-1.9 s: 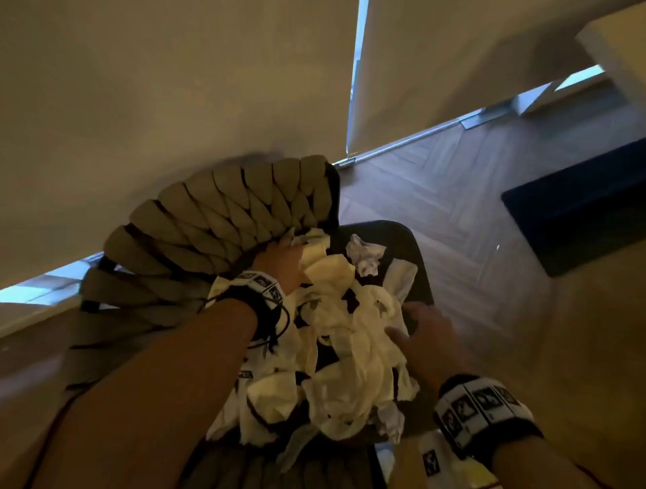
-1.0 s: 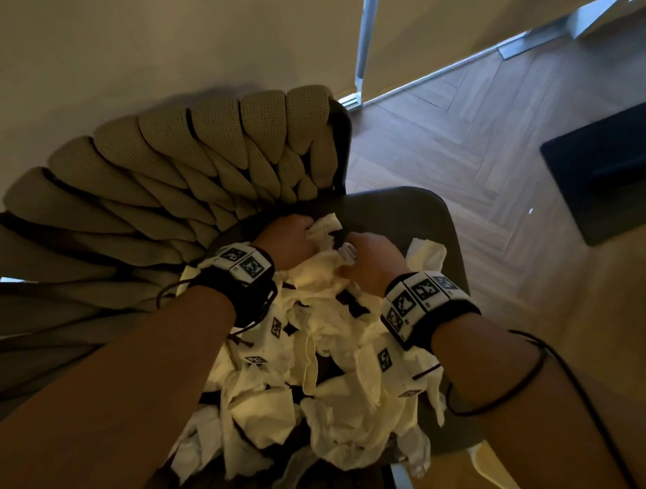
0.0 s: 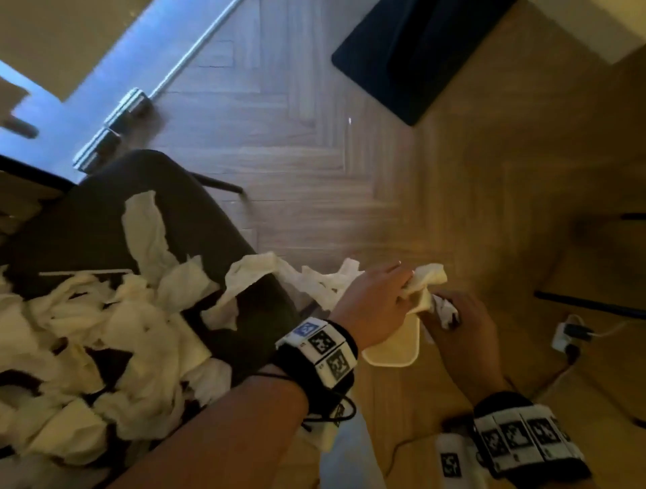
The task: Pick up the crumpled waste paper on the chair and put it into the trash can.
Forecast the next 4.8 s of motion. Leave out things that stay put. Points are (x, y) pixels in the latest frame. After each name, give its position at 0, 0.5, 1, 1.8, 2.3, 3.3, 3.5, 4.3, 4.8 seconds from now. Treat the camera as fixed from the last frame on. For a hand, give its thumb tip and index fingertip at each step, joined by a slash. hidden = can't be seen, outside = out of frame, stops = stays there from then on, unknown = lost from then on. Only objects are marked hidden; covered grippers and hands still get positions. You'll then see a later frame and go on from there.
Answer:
bunch of crumpled paper: (414, 284) (512, 349) (386, 301) (380, 297) (380, 297) (380, 297) (380, 297) hidden hidden
small white paper ball: (445, 312) (540, 392) (401, 314) hidden hidden hidden hidden hidden hidden
long torn paper strip: (252, 277) (307, 268) (307, 268) (307, 268) (308, 264) (382, 306) (384, 308) hidden hidden
large bunch of crumpled paper: (151, 363) (151, 363) (151, 363) (151, 363) (151, 363) (151, 363) (151, 363) (151, 363) (72, 383)
left hand: (416, 297)/(412, 290) (513, 365)/(513, 350) (385, 307)/(384, 307) (326, 272)/(317, 268) (330, 280)/(311, 260) (390, 333)/(390, 324) (382, 329)/(382, 326) (174, 287)/(153, 237) (94, 257)/(92, 255)
right hand: (422, 316)/(429, 303) (509, 375)/(510, 375) (389, 316)/(393, 308) (418, 305)/(414, 323) (380, 333)/(381, 318) (418, 338)/(409, 335) (400, 333)/(394, 331) (194, 298)/(190, 286) (146, 386)/(202, 334)

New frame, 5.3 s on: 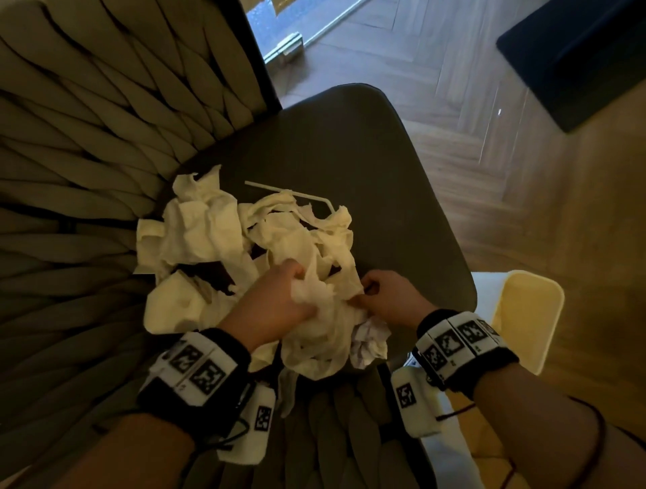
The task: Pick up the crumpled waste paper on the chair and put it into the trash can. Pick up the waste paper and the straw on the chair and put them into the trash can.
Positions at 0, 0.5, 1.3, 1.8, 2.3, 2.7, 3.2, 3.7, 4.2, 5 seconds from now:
large bunch of crumpled paper: (318, 318) (317, 296) (421, 286) outside (578, 324) (542, 312) (556, 290) (548, 309) hidden hidden
small white paper ball: (369, 341) (369, 341) hidden hidden (528, 368) (533, 349) hidden hidden hidden hidden
twisted wad of paper: (288, 222) (288, 222) (288, 222) (288, 222) (288, 222) (288, 222) (288, 222) (288, 222) (288, 222) (321, 275)
left hand: (320, 309)/(310, 277) (313, 298)/(311, 306) (405, 267)/(409, 253) outside (555, 317)/(546, 316) (519, 320)/(516, 325) (525, 307)/(522, 313) (515, 295)/(519, 301) (507, 257)/(509, 265) (323, 289)/(338, 261)
right hand: (347, 296)/(356, 293) (350, 296)/(348, 276) (392, 328)/(386, 311) unknown

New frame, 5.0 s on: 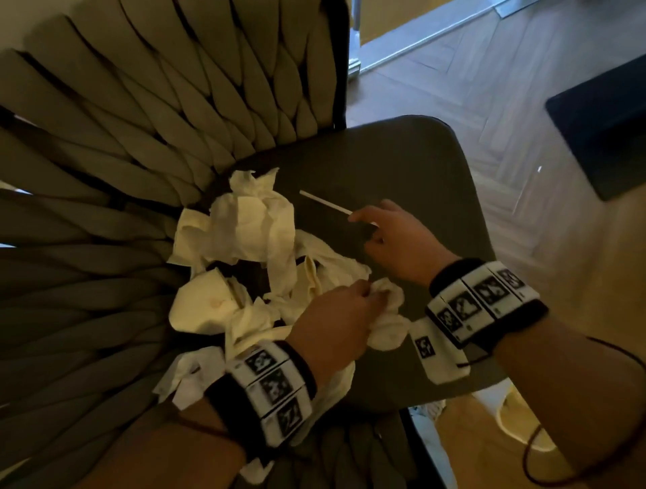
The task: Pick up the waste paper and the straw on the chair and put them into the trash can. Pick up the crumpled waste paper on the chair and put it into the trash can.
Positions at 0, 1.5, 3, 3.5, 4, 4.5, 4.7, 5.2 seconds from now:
twisted wad of paper: (368, 302) (465, 292) (642, 412) (583, 396) outside hidden hidden hidden
white bendy straw: (333, 206) (378, 219) (622, 353) hidden hidden hidden hidden hidden
crumpled paper wad: (247, 222) (247, 222) (247, 222) (247, 222) (247, 222) (275, 223) (293, 241) (369, 209)
left hand: (369, 318)/(388, 292) (369, 222)/(372, 205) (619, 375)/(626, 387) (572, 374)/(546, 372) (605, 332)/(590, 341) (267, 260)/(276, 192) (281, 260)/(286, 212) (353, 226)/(356, 211)
right hand: (365, 240)/(349, 214) (475, 282)/(480, 277) (626, 421)/(630, 422) (580, 424)/(581, 408) (600, 367)/(581, 355) (396, 334)/(382, 323) (374, 311)/(360, 301) (351, 236)/(347, 224)

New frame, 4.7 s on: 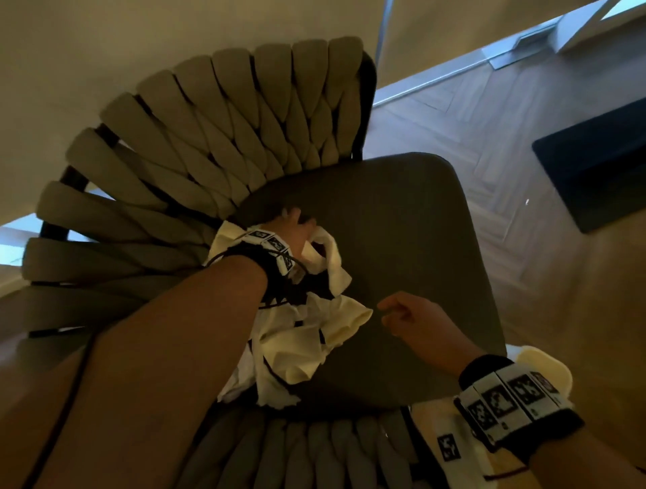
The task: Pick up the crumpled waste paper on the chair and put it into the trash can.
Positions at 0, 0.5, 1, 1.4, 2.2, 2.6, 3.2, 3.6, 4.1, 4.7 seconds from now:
crumpled paper wad: (313, 252) (387, 226) (370, 256) (381, 282) (473, 302) (542, 335) (540, 407) (609, 405) hidden hidden
bundle of paper strips: (318, 315) (318, 315) (318, 315) (318, 315) (318, 315) (318, 315) (318, 315) (318, 315) (340, 319) (300, 291)
left hand: (304, 268)/(309, 227) (377, 240)/(379, 228) (258, 253)/(270, 224) (232, 261)/(226, 258) (453, 282)/(448, 291) (522, 322)/(513, 316) (558, 348)/(554, 346) (517, 346)/(522, 346) (300, 309)/(276, 262) (284, 273)/(271, 261)
right hand: (387, 312)/(375, 304) (373, 248)/(367, 238) (375, 252)/(378, 243) (384, 276)/(384, 272) (488, 277)/(454, 284) (527, 333)/(524, 320) (544, 403)/(559, 414) (543, 352)/(538, 344) (388, 312)/(382, 296) (334, 352)/(317, 299)

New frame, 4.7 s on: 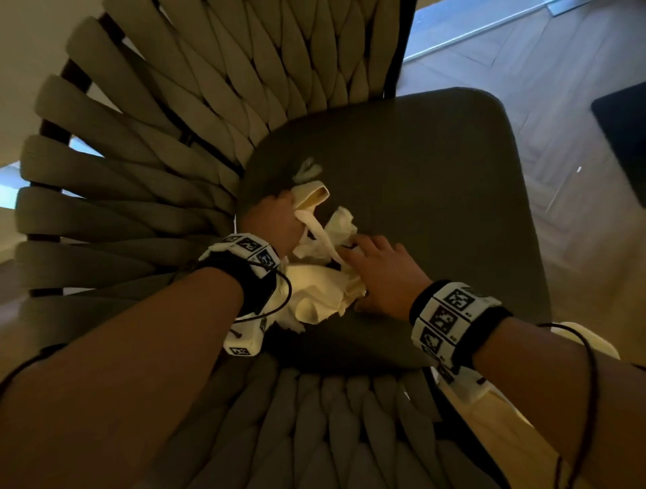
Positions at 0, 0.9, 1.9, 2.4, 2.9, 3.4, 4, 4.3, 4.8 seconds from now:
bundle of paper strips: (321, 227) (398, 192) (419, 202) (432, 201) (463, 218) outside (615, 400) (584, 382) (574, 380)
small clear plastic wrapper: (307, 169) (307, 169) (307, 169) (315, 166) (391, 228) hidden hidden hidden hidden
left hand: (303, 216)/(291, 205) (392, 210)/(395, 217) (424, 215)/(412, 218) (321, 189)/(311, 151) (387, 238)/(393, 227) outside (606, 372)/(602, 372) (588, 357)/(573, 356) (551, 367)/(530, 357)
right hand: (355, 302)/(338, 245) (405, 188)/(412, 170) (437, 193)/(443, 179) (446, 190)/(462, 176) (480, 213)/(489, 203) outside (622, 413)/(640, 414) (584, 381)/(590, 378) (574, 408)/(586, 422)

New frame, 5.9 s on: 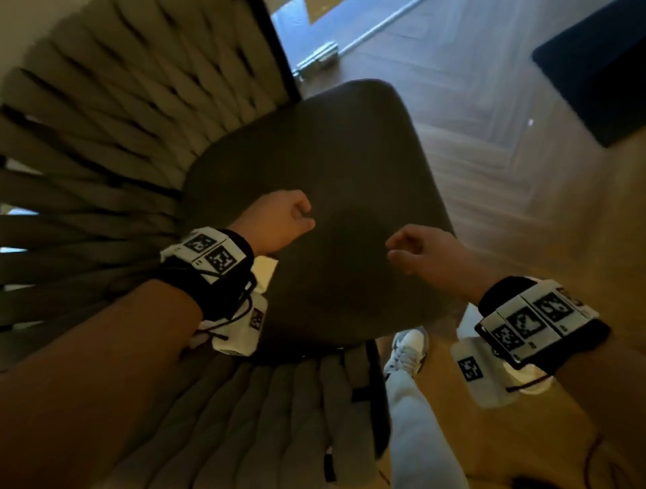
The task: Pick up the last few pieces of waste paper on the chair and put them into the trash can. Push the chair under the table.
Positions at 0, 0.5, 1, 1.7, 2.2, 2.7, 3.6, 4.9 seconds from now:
woven-back chair: (247, 227) (247, 227) (247, 227) (247, 227) (247, 227) (247, 227) (247, 227) (329, 241)
folded cream paper piece: (263, 272) (252, 288) (259, 244) (480, 261) (548, 353) (521, 353) (521, 353) hidden
crumpled white tissue: hidden hidden (188, 322) (337, 292) (595, 313) (548, 327) outside hidden
left hand: (311, 223)/(308, 208) (254, 296)/(256, 273) (197, 317)/(197, 298) (333, 277)/(338, 274) (578, 296)/(581, 295) (525, 316)/(532, 305) (242, 357)/(242, 382) outside
right hand: (384, 254)/(380, 246) (268, 257)/(275, 239) (261, 239)/(264, 232) (486, 262)/(481, 260) (563, 346)/(552, 355) (552, 378)/(545, 374) (377, 465)/(410, 408) outside/(40, 298)

